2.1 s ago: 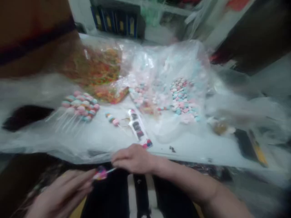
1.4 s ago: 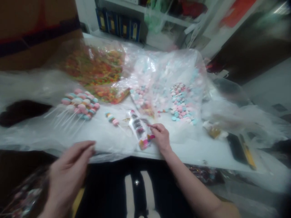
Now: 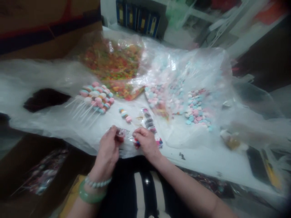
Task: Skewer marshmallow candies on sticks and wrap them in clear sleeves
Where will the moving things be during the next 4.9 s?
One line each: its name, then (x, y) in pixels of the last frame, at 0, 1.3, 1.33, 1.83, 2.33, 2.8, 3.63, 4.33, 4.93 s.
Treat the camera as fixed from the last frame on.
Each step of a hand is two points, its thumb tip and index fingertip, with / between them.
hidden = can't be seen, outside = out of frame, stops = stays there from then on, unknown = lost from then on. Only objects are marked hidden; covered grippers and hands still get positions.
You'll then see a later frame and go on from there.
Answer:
clear printed candy sleeve: (127, 137) (107, 138) (106, 138) (101, 134) (98, 134) (95, 134) (106, 134) (114, 134) (123, 132)
marshmallow skewer with blue tip: (126, 116) (124, 117) (124, 116) (122, 138) (133, 128) (132, 115) (129, 116) stops
pink and white marshmallow skewer: hidden hidden hidden hidden hidden hidden hidden (135, 121) (130, 124)
left hand: (119, 125)/(118, 131) (107, 129)/(107, 132) (106, 129)/(106, 132) (100, 128)/(100, 131) unknown
right hand: (133, 134)/(133, 137) (136, 126)/(135, 129) (137, 127)/(136, 131) (145, 147)/(144, 151) (149, 140)/(147, 143) (145, 126)/(144, 129) (134, 130)/(128, 127) (134, 132)/(134, 134) (133, 135)/(135, 137)

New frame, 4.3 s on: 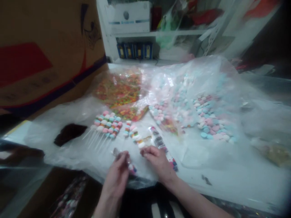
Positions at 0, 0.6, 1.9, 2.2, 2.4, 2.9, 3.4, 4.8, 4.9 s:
clear printed candy sleeve: (124, 161) (132, 159) (130, 157) (131, 157) (116, 155) (109, 157) (106, 155) (110, 159) (110, 158)
pink and white marshmallow skewer: (144, 143) (139, 147) (139, 147) (138, 142) (141, 143) (131, 158) (132, 156) (132, 162) (133, 161)
left hand: (127, 155)/(127, 152) (136, 154)/(134, 154) (132, 151)/(133, 158) (137, 153)/(135, 154) (120, 152)/(121, 153) (110, 153)/(113, 153) (108, 153)/(108, 152) (118, 156)/(119, 155) (120, 157)/(119, 155)
right hand: (143, 156)/(144, 159) (143, 160)/(145, 162) (141, 159)/(143, 162) (144, 153)/(146, 156) (152, 156)/(152, 159) (150, 167)/(148, 171) (149, 166)/(148, 170) (152, 168)/(148, 175) (150, 169)/(148, 176)

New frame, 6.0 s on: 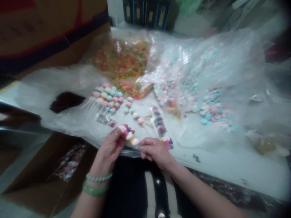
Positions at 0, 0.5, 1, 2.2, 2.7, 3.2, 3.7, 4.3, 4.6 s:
clear printed candy sleeve: (114, 126) (113, 126) (117, 128) (118, 128) (123, 128) (123, 125) (128, 128) (130, 128) (125, 128)
pink and white marshmallow skewer: (128, 134) (128, 134) (128, 136) (131, 136) (130, 133) (125, 128) (130, 130) (131, 129) (126, 128)
left hand: (123, 128)/(125, 127) (121, 126)/(125, 129) (123, 126)/(125, 122) (123, 124)/(126, 129) (130, 125)/(134, 130) (125, 123)/(131, 127) (137, 129)/(135, 126) (143, 134)/(143, 132) (136, 128)/(142, 129)
right hand: (140, 148)/(139, 150) (142, 146)/(138, 149) (139, 146)/(136, 149) (145, 148)/(144, 146) (140, 145)/(137, 146) (137, 145)/(137, 148) (141, 142)/(138, 144) (146, 139)/(140, 143) (140, 141)/(136, 137)

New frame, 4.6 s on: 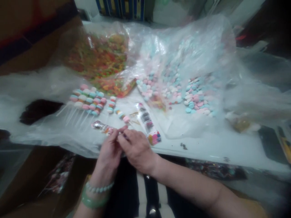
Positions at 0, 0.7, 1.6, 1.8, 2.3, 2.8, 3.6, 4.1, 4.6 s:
clear printed candy sleeve: (108, 130) (127, 133) (113, 127) (115, 126) (114, 127) (112, 126) (132, 131) (131, 129) (119, 125)
pink and white marshmallow skewer: (109, 131) (127, 134) (113, 128) (115, 127) (115, 128) (113, 127) (131, 132) (131, 130) (119, 126)
gold twist tie: hidden (133, 114) (133, 114) hidden hidden hidden hidden hidden (127, 129)
left hand: (120, 129)/(126, 128) (131, 138)/(132, 145) (115, 132)/(114, 137) (116, 134)/(116, 138) (116, 134)/(116, 137) (115, 134)/(115, 137) (128, 138)/(129, 142) (127, 139)/(126, 145) (122, 133)/(120, 136)
right hand: (124, 142)/(120, 138) (124, 138)/(125, 128) (137, 110)/(134, 111) (134, 112)/(132, 115) (136, 112)/(134, 114) (136, 112)/(134, 114) (128, 130)/(128, 128) (130, 137)/(129, 136) (133, 133)/(132, 132)

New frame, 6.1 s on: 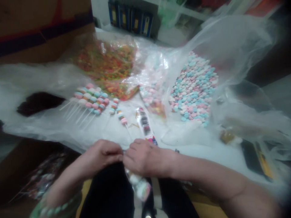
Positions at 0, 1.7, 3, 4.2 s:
clear printed candy sleeve: (145, 125) (148, 132) (118, 137) (89, 134)
right hand: (127, 157)/(130, 164) (152, 125)/(152, 124) (127, 139)/(128, 142) (109, 119)/(110, 116)

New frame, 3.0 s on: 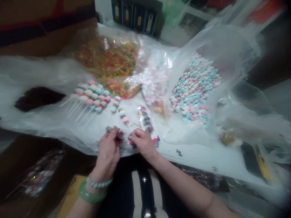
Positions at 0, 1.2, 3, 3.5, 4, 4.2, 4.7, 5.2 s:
pastel marshmallow skewer: (116, 104) (111, 102) (122, 105) (101, 111) stops
pastel marshmallow skewer: hidden hidden hidden (122, 109) (109, 120) (116, 123) (120, 121) (118, 128)
clear printed candy sleeve: (120, 135) (90, 131) hidden (117, 132) (103, 129) (108, 130) (114, 130) (84, 125)
left hand: (119, 126)/(117, 130) (92, 125)/(91, 128) unknown
right hand: (129, 138)/(130, 141) (110, 117)/(111, 114) (127, 123)/(124, 124) (121, 125)/(120, 127) (118, 137)/(121, 139) (120, 137)/(121, 139) (125, 133)/(125, 134) (135, 137)/(132, 140)

